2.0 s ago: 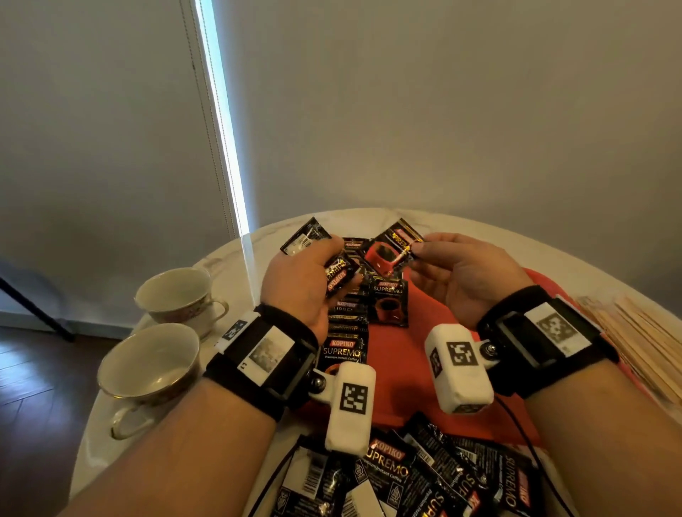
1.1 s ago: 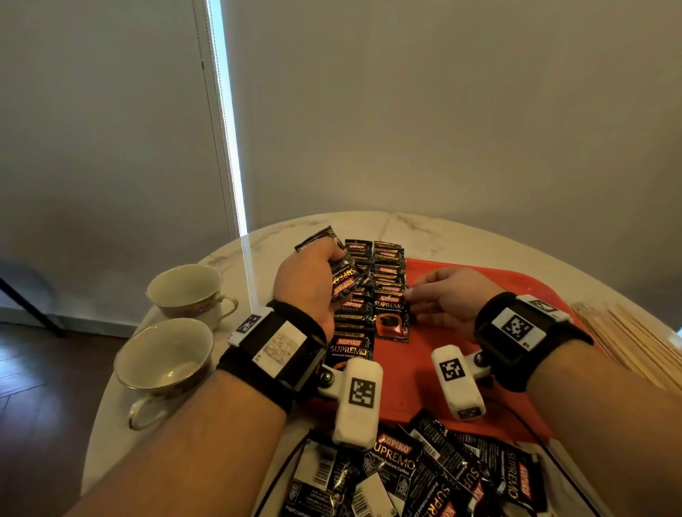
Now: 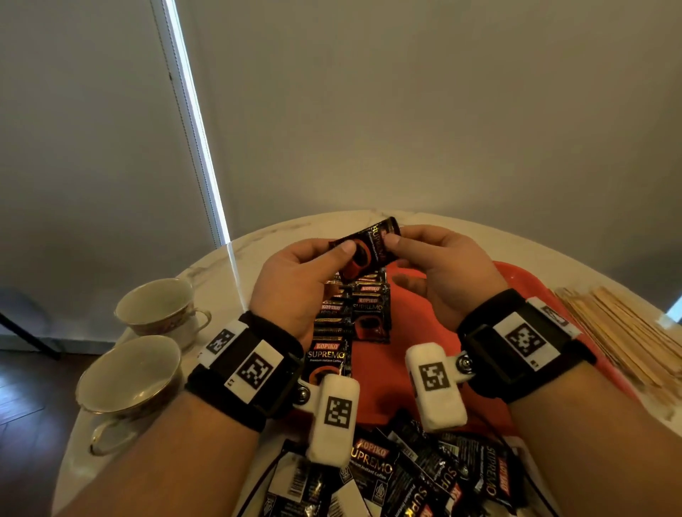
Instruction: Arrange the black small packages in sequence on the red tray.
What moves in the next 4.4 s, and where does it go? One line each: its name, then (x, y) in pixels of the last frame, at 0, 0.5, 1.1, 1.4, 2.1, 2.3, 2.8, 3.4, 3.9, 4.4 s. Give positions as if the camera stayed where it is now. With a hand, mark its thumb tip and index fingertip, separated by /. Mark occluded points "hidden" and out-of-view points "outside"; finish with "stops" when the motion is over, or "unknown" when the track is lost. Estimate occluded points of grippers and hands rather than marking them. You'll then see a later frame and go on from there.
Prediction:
black Kopiko coffee sachet: (365, 248) (384, 252) (379, 324) (372, 327) stops
bunch of black coffee sachets: (396, 471) (396, 471) (396, 471) (396, 471) (396, 471) (396, 471) (396, 471) (396, 471) (396, 471) (344, 479)
left hand: (350, 249)/(352, 248) (375, 275)/(367, 274) (327, 238)/(329, 242) (325, 241)/(326, 244) (325, 244)/(326, 248) (325, 244)/(326, 247) (314, 238)/(317, 243) (316, 226)/(320, 229) outside/(339, 495) outside/(298, 499)
right hand: (386, 240)/(384, 238) (402, 213)/(387, 227) (401, 324)/(401, 318) (389, 326)/(390, 324) (398, 283)/(397, 289) (408, 240)/(409, 252) (396, 227)/(395, 248) (378, 250)/(380, 257) (419, 473)/(446, 429) outside/(413, 468)

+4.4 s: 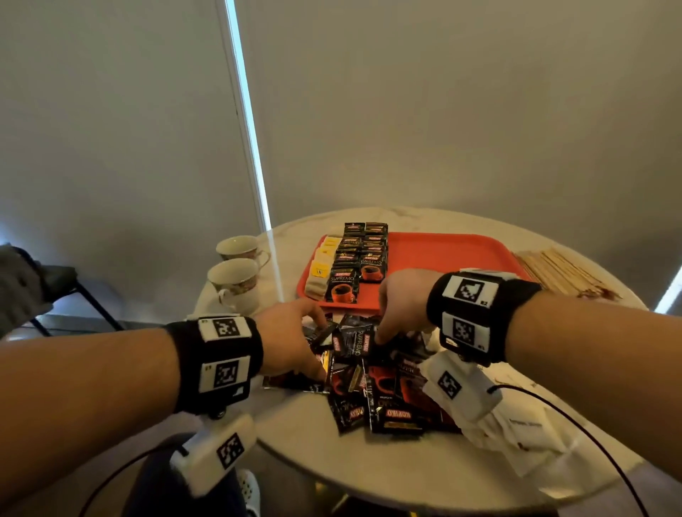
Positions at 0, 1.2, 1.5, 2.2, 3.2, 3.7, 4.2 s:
bunch of black coffee sachets: (352, 341) (342, 305) (349, 267) (358, 237) (334, 234) (322, 226) (327, 224)
black Kopiko coffee sachet: hidden hidden hidden hidden (367, 227) (352, 223) (363, 229)
left hand: (327, 379)/(324, 328) (325, 315)/(324, 290) (341, 265)/(312, 258) (366, 212)/(378, 213) (357, 226)/(359, 229) (352, 228)/(350, 225) (357, 237)/(354, 230)
right hand: (373, 339)/(389, 322) (337, 296)/(334, 275) (355, 264)/(353, 237) (366, 232)/(359, 202) (372, 225)/(373, 217) (374, 231)/(359, 223) (374, 226)/(374, 225)

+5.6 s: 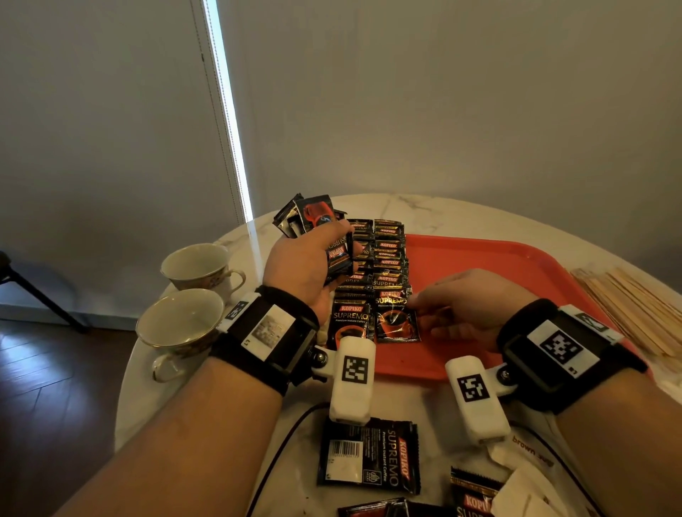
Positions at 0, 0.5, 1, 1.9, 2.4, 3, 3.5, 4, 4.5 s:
bunch of black coffee sachets: (317, 230) (317, 230) (326, 238) (325, 226) (334, 227) (304, 223) (332, 227) (318, 231) (317, 232)
black Kopiko coffee sachet: hidden hidden (353, 262) (401, 260) (395, 247) (360, 230) (387, 247) (402, 328) (399, 321)
left hand: (345, 224)/(344, 228) (345, 227)/(344, 229) (355, 243)/(362, 242) (376, 240)/(371, 229) (382, 252)/(378, 237) (348, 236)/(341, 235) (375, 249)/(369, 241) (351, 237)/(341, 235) (351, 236)/(342, 235)
right hand: (411, 305)/(413, 308) (415, 299)/(412, 298) (410, 290)/(408, 293) (405, 283)/(398, 254) (404, 262)/(398, 260) (412, 262)/(410, 265) (401, 248)/(413, 223) (420, 325)/(422, 309) (415, 315)/(413, 295)

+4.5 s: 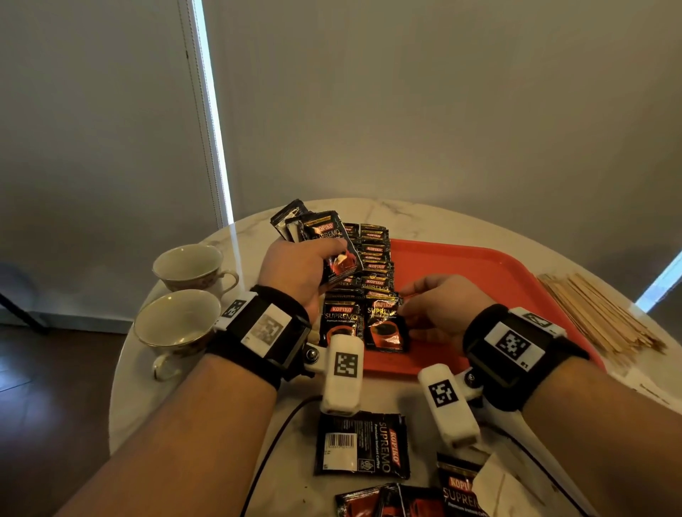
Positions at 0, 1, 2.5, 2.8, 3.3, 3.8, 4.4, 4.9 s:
bunch of black coffee sachets: (311, 237) (341, 238) (313, 240) (317, 243) (321, 244) (313, 240) (318, 240) (326, 252)
black Kopiko coffee sachet: (334, 246) (384, 264) (383, 332) stops
left hand: (343, 241)/(335, 240) (390, 276)/(387, 258) (340, 238)/(337, 236) (334, 243)/(335, 237) (341, 244)/(330, 245) (338, 240)/(326, 242) (343, 239)/(337, 243) (332, 209)/(342, 234)
right hand: (401, 316)/(398, 298) (391, 258)/(391, 263) (407, 288)/(408, 296) (420, 253)/(414, 262) (410, 232)/(399, 247) (402, 211)/(388, 230) (409, 204)/(399, 219) (391, 240)/(388, 227)

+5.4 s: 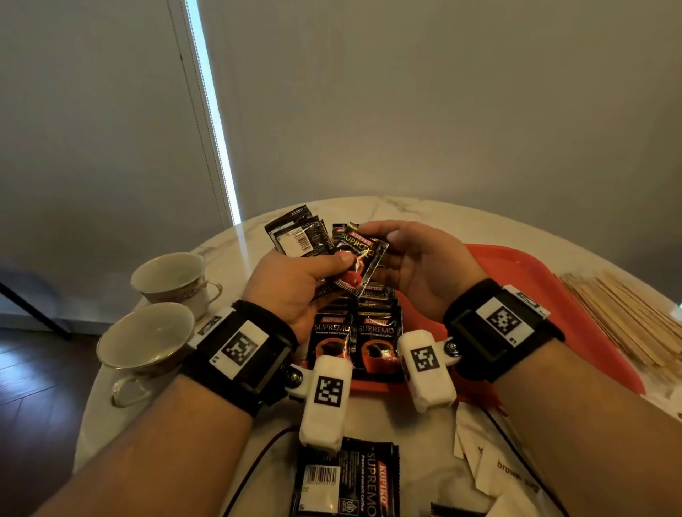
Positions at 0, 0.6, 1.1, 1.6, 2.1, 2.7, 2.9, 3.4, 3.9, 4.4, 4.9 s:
bunch of black coffee sachets: (302, 240) (299, 244) (297, 241) (297, 241) (311, 250) (306, 246) (295, 244) (291, 230) (292, 233) (294, 239) (294, 240)
black Kopiko coffee sachet: (357, 261) (361, 239) (414, 244) (403, 244) (402, 243) hidden hidden hidden hidden hidden hidden
black Kopiko coffee sachet: hidden hidden hidden hidden hidden (359, 219) (347, 232) (343, 237) (341, 242) (415, 240) (407, 251)
left hand: (352, 259)/(343, 254) (345, 247)/(340, 252) (329, 247)/(327, 246) (331, 248)/(331, 247) (331, 258)/(334, 249) (323, 214)/(332, 234) (323, 211)/(328, 229) (342, 251)/(335, 241) (343, 253)/(335, 241) (299, 220)/(310, 230) (291, 214)/(304, 227)
right hand: (384, 242)/(361, 233) (367, 256)/(365, 244) (425, 249)/(429, 249) (417, 245)/(422, 250) (409, 220)/(409, 222) (374, 226)/(384, 218) (362, 234)/(371, 223) (368, 245)/(348, 230) (355, 240)/(354, 228) (427, 251)/(427, 253) (420, 257)/(425, 265)

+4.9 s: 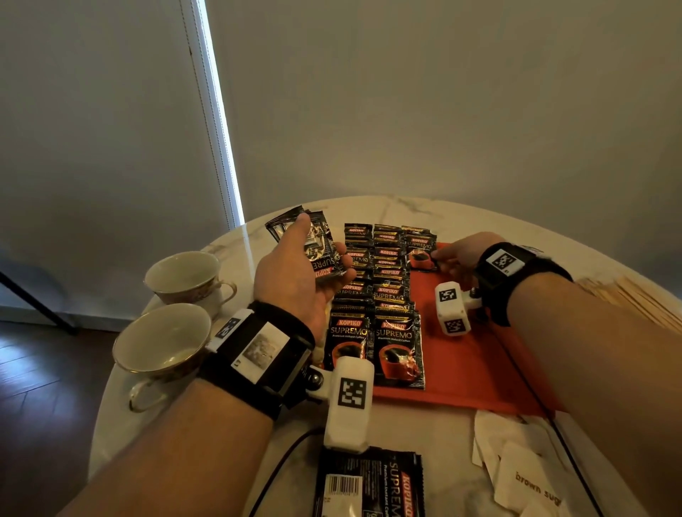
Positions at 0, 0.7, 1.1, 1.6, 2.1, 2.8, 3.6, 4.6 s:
bunch of black coffee sachets: (311, 241) (319, 250) (327, 237) (316, 233) (290, 218) (316, 226) (308, 236) (347, 244)
black Kopiko coffee sachet: hidden hidden (361, 249) (396, 234) (366, 240) (375, 250) (429, 259) hidden
left hand: (309, 215)/(320, 228) (320, 243)/(333, 241) (362, 232)/(367, 238) (338, 216)/(354, 231) (343, 236)/(332, 222) (367, 255)/(356, 233) (319, 234)/(329, 233) (385, 251)/(372, 239)
right hand: (434, 259)/(440, 267) (442, 245)/(445, 251) (373, 233)/(379, 236) (384, 251)/(374, 221) (389, 247)/(380, 245) (390, 217)/(376, 231) (446, 264)/(447, 264) (399, 249)/(398, 254)

